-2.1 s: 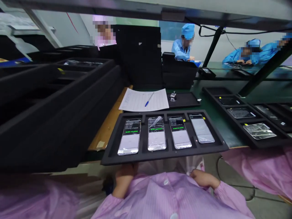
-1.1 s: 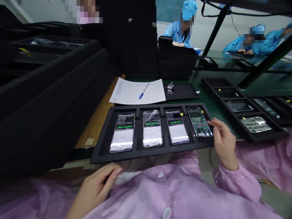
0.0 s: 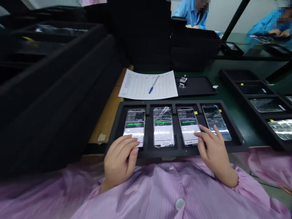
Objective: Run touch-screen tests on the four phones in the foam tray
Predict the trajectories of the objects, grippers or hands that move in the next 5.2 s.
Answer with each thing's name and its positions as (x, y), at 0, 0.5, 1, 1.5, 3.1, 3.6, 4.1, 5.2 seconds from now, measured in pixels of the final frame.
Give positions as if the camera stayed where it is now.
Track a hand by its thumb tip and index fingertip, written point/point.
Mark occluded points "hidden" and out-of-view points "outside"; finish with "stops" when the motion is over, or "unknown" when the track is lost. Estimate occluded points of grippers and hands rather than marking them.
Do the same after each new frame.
smartphone with white label: (135, 127) (135, 127) (135, 127) (135, 127) (135, 127) (135, 130) (130, 119) (134, 130)
left hand: (132, 149)/(140, 146) (130, 152)/(134, 140) (124, 157)/(132, 144) (129, 149)/(133, 135) (120, 130)/(119, 117) (125, 125)/(117, 114) (104, 111)/(133, 107) (124, 113)/(122, 107)
right hand: (199, 141)/(192, 136) (188, 139)/(181, 138) (177, 153)/(171, 142) (174, 148)/(171, 131) unknown

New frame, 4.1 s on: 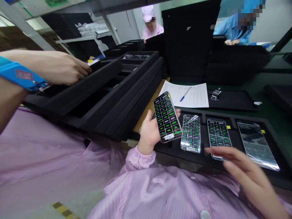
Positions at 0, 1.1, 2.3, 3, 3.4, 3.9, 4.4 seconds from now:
smartphone with white label: (167, 117) (166, 127) (160, 126) stops
smartphone with wrinkled screen film: (191, 133) (191, 133) (196, 121) (190, 123) (187, 122) (182, 122) (185, 124)
small gold-colored connector plugs: hidden (212, 143) hidden hidden hidden hidden (263, 145)
left hand: (152, 108)/(171, 108) (164, 112)/(161, 107) (171, 105)/(201, 108) (170, 107)/(191, 103) (165, 103)/(186, 105) (158, 107)/(177, 108) unknown
right hand: (221, 162)/(212, 150) (211, 147)/(210, 150) (202, 156)/(197, 155) (201, 151)/(196, 160) (202, 150)/(196, 154) unknown

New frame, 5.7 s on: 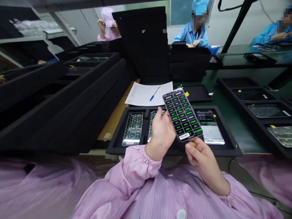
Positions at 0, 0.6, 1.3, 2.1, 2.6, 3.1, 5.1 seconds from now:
smartphone with yellow tag: (182, 115) (178, 118) (188, 129) (182, 128) stops
smartphone with yellow tag: (209, 127) (209, 127) (209, 127) (217, 124) (216, 110) (202, 110) (207, 127)
small gold-colored connector plugs: (194, 145) (188, 146) (243, 136) hidden hidden hidden (191, 94)
left hand: (161, 108)/(175, 106) (159, 107)/(173, 103) (190, 115)/(184, 108) (223, 124)/(218, 118) (224, 116)/(213, 107) (180, 99)/(214, 96) (97, 134)/(106, 131)
right hand: (186, 143)/(185, 144) (185, 143)/(188, 148) (248, 137)/(249, 143) (243, 151)/(246, 158) (214, 138)/(212, 144) (204, 139)/(203, 147) (194, 95)/(196, 92)

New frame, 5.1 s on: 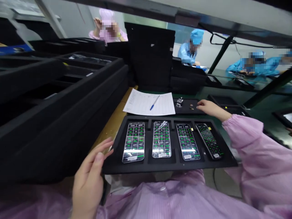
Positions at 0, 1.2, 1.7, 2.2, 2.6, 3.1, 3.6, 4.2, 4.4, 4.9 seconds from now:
left hand: (104, 150)/(112, 145) (127, 128)/(122, 124) (146, 133)/(126, 120) (141, 136)/(127, 121) (141, 135)/(127, 121) (169, 134)/(154, 120) (170, 134)/(160, 116) (170, 133)/(161, 118) (169, 134)/(154, 119) (126, 141)/(129, 132)
right hand: (194, 108)/(196, 106) (218, 137)/(212, 140) unknown

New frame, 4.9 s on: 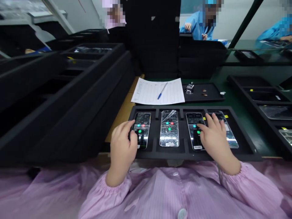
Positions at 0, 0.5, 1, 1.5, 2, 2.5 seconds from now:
left hand: (132, 130)/(136, 121) (141, 134)/(145, 125) (138, 142)/(145, 131) (142, 139)/(144, 125) (143, 138)/(146, 121) (140, 139)/(143, 127)
right hand: (204, 130)/(197, 126) (179, 131)/(174, 124) (180, 137)/(175, 130) (215, 138)/(207, 132) (236, 134)/(228, 126) (198, 86)/(191, 82)

